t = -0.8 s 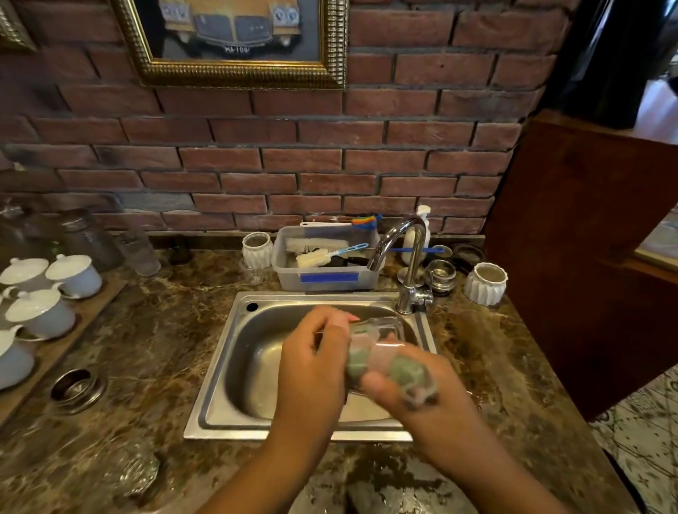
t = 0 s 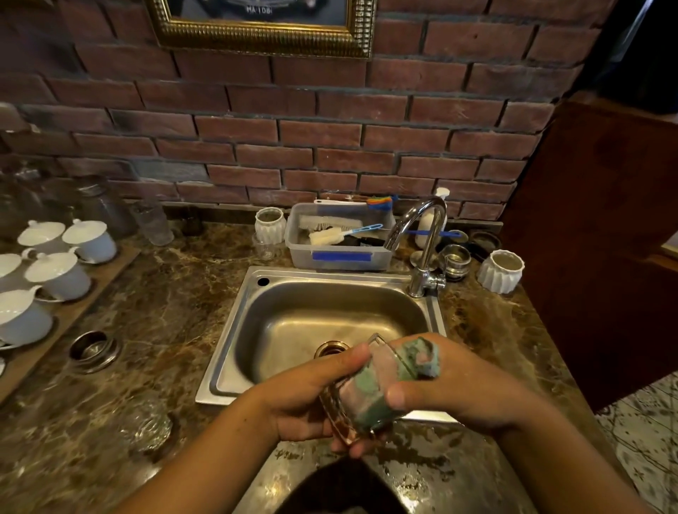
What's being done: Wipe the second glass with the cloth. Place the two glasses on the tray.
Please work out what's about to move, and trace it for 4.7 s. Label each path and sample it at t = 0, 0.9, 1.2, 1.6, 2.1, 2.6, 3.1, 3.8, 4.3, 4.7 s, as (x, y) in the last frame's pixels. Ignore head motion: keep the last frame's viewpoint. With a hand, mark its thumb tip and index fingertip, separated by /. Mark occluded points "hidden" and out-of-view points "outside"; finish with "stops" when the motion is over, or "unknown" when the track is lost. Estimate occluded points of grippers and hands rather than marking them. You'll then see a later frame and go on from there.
clear drinking glass: (363, 392) (324, 390) (291, 417) (242, 431) (224, 421) stops
green cloth: (392, 373) (373, 390) (325, 414) (270, 423) (241, 415) (247, 416) (297, 430) (356, 474) (354, 468) (350, 471)
left hand: (381, 349)/(414, 386) (346, 433)/(321, 359) (306, 461)/(287, 388) (252, 466)/(237, 405) (231, 455)/(222, 400) (228, 452)/(206, 390) (272, 390)/(288, 400) (340, 466)/(345, 433) (335, 469)/(335, 453) (321, 461)/(315, 469)
right hand: (382, 395)/(356, 371) (363, 378)/(354, 362) (320, 407)/(308, 392) (269, 420)/(263, 404) (243, 407)/(238, 396) (252, 411)/(250, 397) (314, 444)/(296, 409) (359, 468)/(349, 455) stops

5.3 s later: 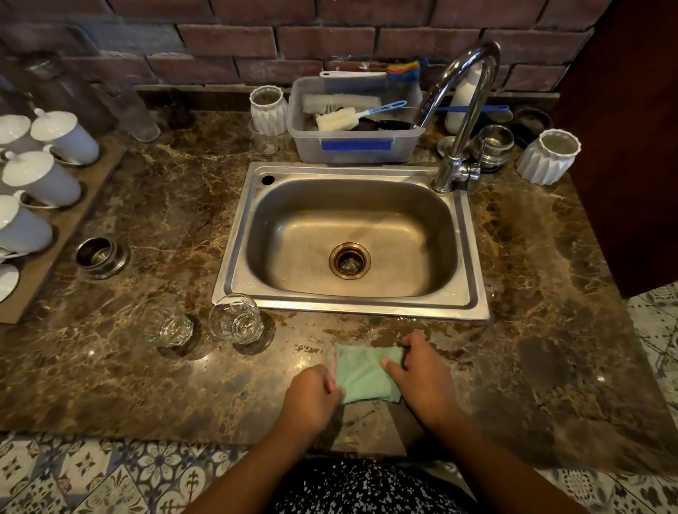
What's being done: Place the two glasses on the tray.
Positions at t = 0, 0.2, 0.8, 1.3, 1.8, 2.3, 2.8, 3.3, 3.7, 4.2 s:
clear drinking glass: (237, 320) (237, 320) (237, 320) (237, 320) (237, 320) (230, 323) (140, 320) outside outside outside
clear drinking glass: (168, 325) (168, 325) (168, 325) (168, 325) (168, 325) (189, 323) (89, 355) outside outside outside
green cloth: (368, 373) (368, 372) (362, 374) (336, 393) (336, 393) (336, 393) hidden hidden hidden hidden
left hand: (340, 384)/(332, 388) (344, 376)/(340, 350) (344, 386)/(351, 349) (271, 374)/(288, 351) (165, 367)/(164, 294) (170, 343)/(183, 299) (70, 379)/(69, 322) outside outside outside
right hand: (383, 357)/(399, 345) (381, 363)/(397, 337) (380, 384)/(385, 348) (328, 380)/(337, 337) (193, 351)/(208, 277) (209, 338)/(220, 291) (120, 350)/(124, 294) outside outside outside

